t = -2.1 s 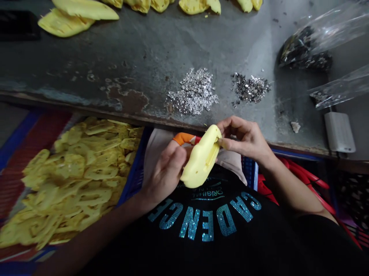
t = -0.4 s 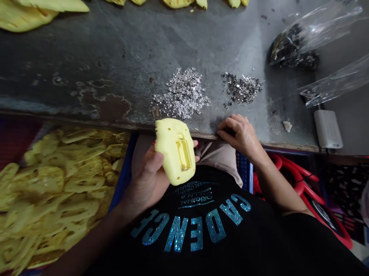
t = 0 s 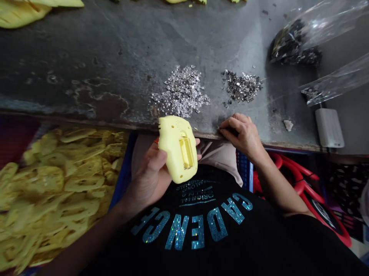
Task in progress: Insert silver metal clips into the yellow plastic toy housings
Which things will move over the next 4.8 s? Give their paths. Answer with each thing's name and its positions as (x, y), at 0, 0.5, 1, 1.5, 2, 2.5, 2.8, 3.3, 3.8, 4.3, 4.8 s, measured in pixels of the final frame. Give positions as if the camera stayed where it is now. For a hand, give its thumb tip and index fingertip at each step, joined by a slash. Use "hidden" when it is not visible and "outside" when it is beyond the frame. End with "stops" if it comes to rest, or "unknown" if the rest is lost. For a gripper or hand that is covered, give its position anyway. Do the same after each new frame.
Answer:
yellow plastic toy housing: (178, 149) (179, 148) (179, 150) (183, 152) (193, 168) (199, 179) (203, 177) (203, 175) (198, 179) (194, 181) (197, 174)
small silver metal clip: (219, 129) (218, 134) (218, 137) (216, 144) (196, 154) (202, 163) (205, 162) (205, 162) (201, 163) (197, 163) hidden
left hand: (162, 145)/(181, 128) (165, 145)/(180, 126) (166, 148)/(180, 127) (166, 146)/(187, 133) (175, 155)/(206, 146) (182, 166)/(209, 152) (188, 166)/(210, 157) (190, 164)/(213, 155) (182, 167)/(213, 152) (182, 174)/(208, 161) (186, 178)/(194, 152)
right hand: (222, 129)/(221, 130) (219, 137)/(219, 139) (220, 137)/(219, 139) (217, 144)/(218, 146) (199, 156)/(198, 156) (206, 160)/(207, 166) (207, 163)/(209, 168) (210, 160)/(212, 162) (211, 170)/(195, 170) (209, 172)/(197, 173) (202, 166)/(189, 139)

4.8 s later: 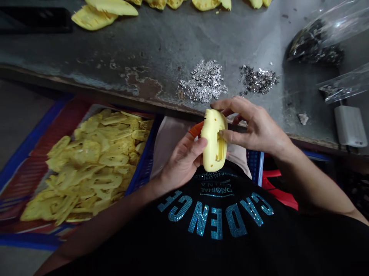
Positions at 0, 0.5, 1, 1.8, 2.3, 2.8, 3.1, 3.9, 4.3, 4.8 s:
yellow plastic toy housing: (214, 140) (206, 130) (187, 107) (188, 112) (194, 122) (200, 123) (204, 129) (207, 135) stops
small silver metal clip: hidden hidden hidden hidden (240, 103) (225, 108) (215, 119) (213, 122) stops
left hand: (208, 135)/(212, 123) (200, 136)/(206, 124) (182, 117)/(184, 110) (177, 103)/(189, 98) (179, 111)/(200, 109) (184, 106)/(211, 114) (191, 111)/(213, 117) (194, 114)/(216, 118) (194, 115)/(217, 119) (190, 115)/(217, 120)
right hand: (219, 135)/(210, 110) (212, 125)/(207, 103) (191, 104)/(183, 75) (238, 68)/(237, 73) (239, 106)/(236, 107) (226, 108)/(224, 110) (218, 121)/(215, 121) (221, 127)/(211, 128) (225, 126)/(216, 127) (224, 132)/(211, 127)

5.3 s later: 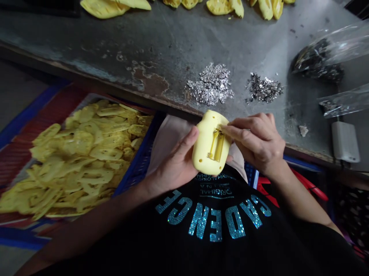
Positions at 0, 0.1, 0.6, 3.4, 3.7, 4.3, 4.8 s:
yellow plastic toy housing: hidden hidden hidden outside (171, 1) (225, 59) (225, 59)
yellow plastic toy housing: hidden hidden hidden hidden outside (227, 46) (227, 46)
yellow plastic toy housing: outside outside outside outside outside outside (177, 19)
yellow plastic toy housing: outside outside outside outside outside outside (153, 3)
right hand: (233, 135)/(222, 129) (234, 135)/(224, 131) (232, 140)/(220, 132) (166, 6)/outside (183, 25)/(181, 10) (223, 7)/outside (195, 15)/outside

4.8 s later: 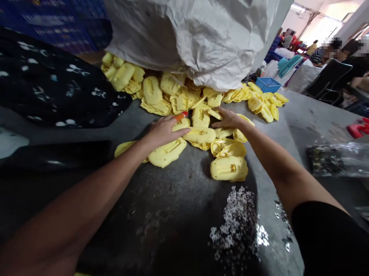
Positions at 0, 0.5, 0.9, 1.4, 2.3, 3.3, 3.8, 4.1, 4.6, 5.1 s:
yellow plastic toy housing: (214, 114) (233, 135) outside outside outside outside outside outside outside outside
yellow plastic toy housing: (199, 136) (215, 158) stops
yellow plastic toy housing: (180, 125) (189, 146) (182, 153) stops
small silver metal clip: hidden hidden hidden hidden hidden hidden hidden (297, 253) (294, 254) outside
left hand: (187, 129)/(181, 117) (196, 156)/(190, 139) outside/(226, 211) outside outside unknown
right hand: (212, 125)/(212, 109) (228, 129)/(229, 129) outside/(245, 274) outside outside outside (305, 233)/(305, 216) (306, 269)/(296, 253) (299, 263)/(297, 257) outside

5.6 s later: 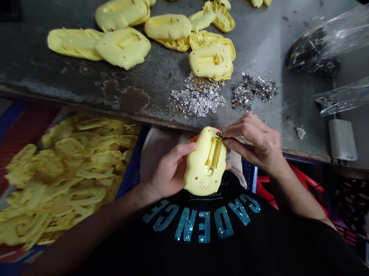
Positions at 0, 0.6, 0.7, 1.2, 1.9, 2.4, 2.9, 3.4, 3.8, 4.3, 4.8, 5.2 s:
yellow plastic toy housing: (206, 161) (207, 163) (208, 163) (207, 163) (205, 161) (184, 175) (142, 128) (179, 141) (186, 145) (188, 147) (191, 147) (188, 146)
small silver metal clip: (220, 136) (221, 139) (221, 139) (221, 139) (220, 145) (198, 152) hidden hidden hidden hidden hidden hidden
left hand: (199, 141)/(222, 132) (203, 142)/(224, 133) (204, 142)/(224, 135) (201, 142)/(222, 131) (198, 151)/(206, 147) unknown
right hand: (225, 142)/(222, 140) (227, 144)/(217, 142) (226, 146)/(216, 143) (229, 144)/(220, 139) (218, 150)/(220, 140) (196, 154)/(195, 148) (215, 113)/(211, 110) (234, 125)/(231, 126) (219, 123)/(220, 124) (220, 122)/(221, 125) (227, 116)/(226, 120) (238, 119)/(233, 118)

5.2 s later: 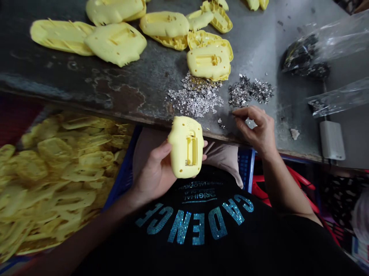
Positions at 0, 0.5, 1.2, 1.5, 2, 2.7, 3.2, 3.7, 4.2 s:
yellow plastic toy housing: (186, 146) (187, 147) (197, 155) (199, 157) (202, 157) (201, 157) (203, 156) (200, 155) (203, 156)
small silver metal clip: (221, 123) (220, 122) (216, 137) (206, 146) (209, 146) (209, 145) (209, 147) (203, 144) hidden
left hand: (171, 139)/(194, 128) (172, 139)/(194, 127) (181, 143)/(206, 136) (184, 147)/(210, 135) (191, 146)/(213, 137) (191, 146)/(209, 142) (194, 149)/(206, 138) (188, 143)/(214, 137) (194, 152)/(200, 128)
right hand: (236, 120)/(231, 118) (222, 124)/(222, 125) (219, 139)/(218, 138) (212, 149)/(208, 150) (212, 148)/(210, 147) (213, 146)/(215, 147) (209, 144)/(213, 150) (215, 149)/(201, 144) (207, 151)/(202, 125)

